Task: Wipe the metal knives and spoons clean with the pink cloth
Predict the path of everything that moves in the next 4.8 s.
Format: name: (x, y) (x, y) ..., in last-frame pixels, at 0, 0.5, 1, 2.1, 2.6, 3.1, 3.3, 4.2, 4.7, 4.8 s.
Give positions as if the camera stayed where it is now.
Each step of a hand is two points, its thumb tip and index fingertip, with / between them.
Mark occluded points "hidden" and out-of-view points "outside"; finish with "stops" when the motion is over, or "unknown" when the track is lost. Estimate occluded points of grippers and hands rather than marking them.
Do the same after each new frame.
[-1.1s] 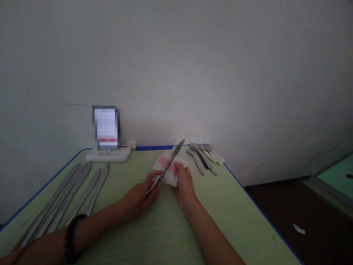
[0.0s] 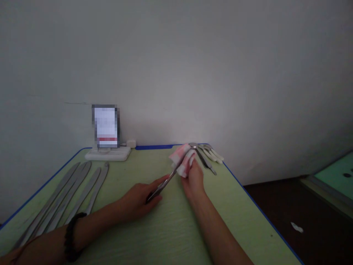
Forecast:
metal table knife: (172, 174) (166, 169) (171, 175) (164, 162) (164, 162) (164, 163) (163, 163) (163, 163) (168, 168) (167, 166)
pink and white cloth: (183, 160) (168, 165) (178, 163) (163, 168) (162, 169) (162, 169) (162, 169) (161, 169) (169, 163) (167, 163)
left hand: (160, 197)/(169, 176) (159, 187)/(165, 169) (162, 200)/(168, 196) (161, 188)/(155, 196) (161, 190)/(155, 196) (161, 190)/(154, 196) (161, 191)/(154, 195) (161, 191)/(155, 195) (160, 189)/(154, 196) (160, 187)/(155, 196)
right hand: (191, 153)/(184, 154) (172, 159)/(169, 161) (183, 152)/(179, 161) (164, 160)/(162, 159) (163, 161)/(161, 159) (162, 161)/(161, 158) (163, 161)/(161, 159) (162, 161)/(160, 159) (173, 154)/(170, 155) (172, 155)/(168, 156)

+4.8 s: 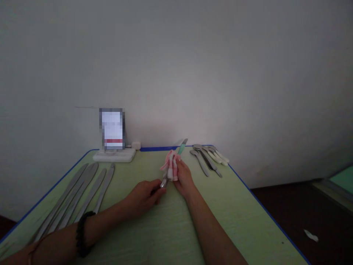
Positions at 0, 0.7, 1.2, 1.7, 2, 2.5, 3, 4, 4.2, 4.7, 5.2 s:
metal table knife: (172, 168) (172, 168) (169, 162) (171, 162) (171, 163) (170, 159) (176, 169) (178, 173) (169, 169) (177, 175) (175, 175)
pink and white cloth: (172, 165) (170, 167) (165, 168) (164, 168) (165, 168) (162, 169) (171, 165) (188, 160) (167, 167) (186, 160) (182, 162)
left hand: (165, 189)/(159, 197) (165, 192)/(159, 199) (165, 189)/(159, 197) (163, 185)/(160, 199) (165, 187)/(158, 201) (164, 180)/(156, 198) (163, 183)/(159, 196) (166, 191)/(157, 204) (166, 190)/(159, 200) (166, 192)/(161, 204) (166, 193)/(160, 204)
right hand: (176, 157)/(172, 157) (174, 156)/(169, 158) (169, 158)/(164, 162) (167, 163)/(164, 167) (166, 162)/(162, 166) (161, 166)/(160, 169) unknown

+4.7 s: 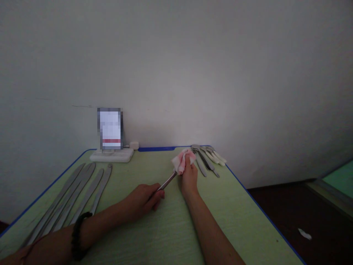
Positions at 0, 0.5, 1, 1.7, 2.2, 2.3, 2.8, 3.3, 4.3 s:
metal table knife: (175, 174) (173, 175) (171, 174) (169, 173) (169, 171) (170, 173) (175, 178) (172, 169) (173, 164)
pink and white cloth: (184, 160) (180, 162) (177, 163) (174, 162) (171, 164) (176, 163) (186, 160) (175, 163) (167, 165)
left hand: (163, 192)/(159, 204) (164, 193)/(157, 204) (163, 191)/(158, 201) (162, 188)/(162, 192) (162, 188)/(160, 194) (163, 189)/(158, 197) (163, 203)/(158, 205) (164, 194)/(158, 199) (160, 185)/(159, 196)
right hand: (186, 155)/(181, 165) (183, 155)/(178, 165) (179, 156)/(174, 166) (178, 155)/(172, 168) (175, 156)/(171, 166) (181, 154)/(176, 164) (191, 153)/(185, 156) (179, 155)/(173, 165) (168, 164)/(170, 168)

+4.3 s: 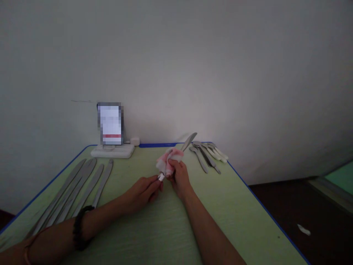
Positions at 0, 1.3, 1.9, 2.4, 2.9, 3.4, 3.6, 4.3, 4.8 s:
metal table knife: (174, 160) (172, 156) (171, 154) (170, 157) (169, 158) (169, 159) (168, 160) (167, 161) (167, 157)
pink and white cloth: (168, 161) (163, 162) (162, 162) (162, 164) stops
left hand: (161, 181)/(160, 191) (162, 179)/(156, 192) (160, 177)/(154, 191) (157, 179)/(152, 191) (159, 179)/(152, 192) (159, 180)/(152, 192) (159, 180)/(152, 192) (157, 178)/(152, 192) (156, 180)/(150, 196)
right hand: (169, 160)/(171, 164) (164, 159)/(164, 167) (162, 160)/(163, 169) stops

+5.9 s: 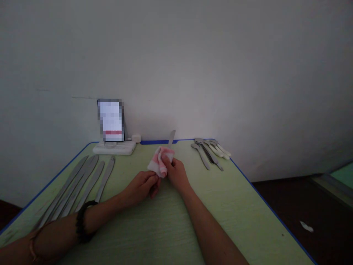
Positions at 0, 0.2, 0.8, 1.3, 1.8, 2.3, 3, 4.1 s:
metal table knife: (166, 159) (165, 159) (167, 153) (167, 154) (167, 154) (167, 155) (167, 155) (174, 166)
pink and white cloth: (161, 161) (160, 162) (162, 162) (162, 161) (162, 161) (162, 162) (162, 162) (183, 153)
left hand: (159, 177)/(156, 189) (160, 178)/(156, 190) (162, 178)/(158, 191) (163, 179)/(156, 193) (163, 181)/(155, 194) stops
right hand: (163, 155)/(164, 168) (162, 155)/(164, 168) (164, 157)/(165, 168) (164, 155)/(165, 166) (164, 156)/(165, 167) (164, 156)/(166, 167) (164, 156)/(166, 168) (186, 146)/(182, 155)

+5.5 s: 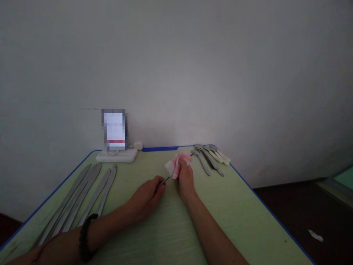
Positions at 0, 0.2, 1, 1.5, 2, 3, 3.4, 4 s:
metal table knife: (173, 173) (172, 169) (178, 172) (171, 170) (171, 170) (170, 171) (170, 171) (168, 168)
pink and white cloth: (178, 165) (169, 168) (186, 163) (170, 168) (170, 168) (169, 168) (169, 169) (166, 167)
right hand: (180, 159)/(177, 169) (172, 162)/(169, 169) (188, 158)/(185, 167) (172, 163)/(170, 171) (171, 162)/(169, 169) (170, 162)/(168, 169) (170, 163)/(167, 169) (168, 159)/(166, 168)

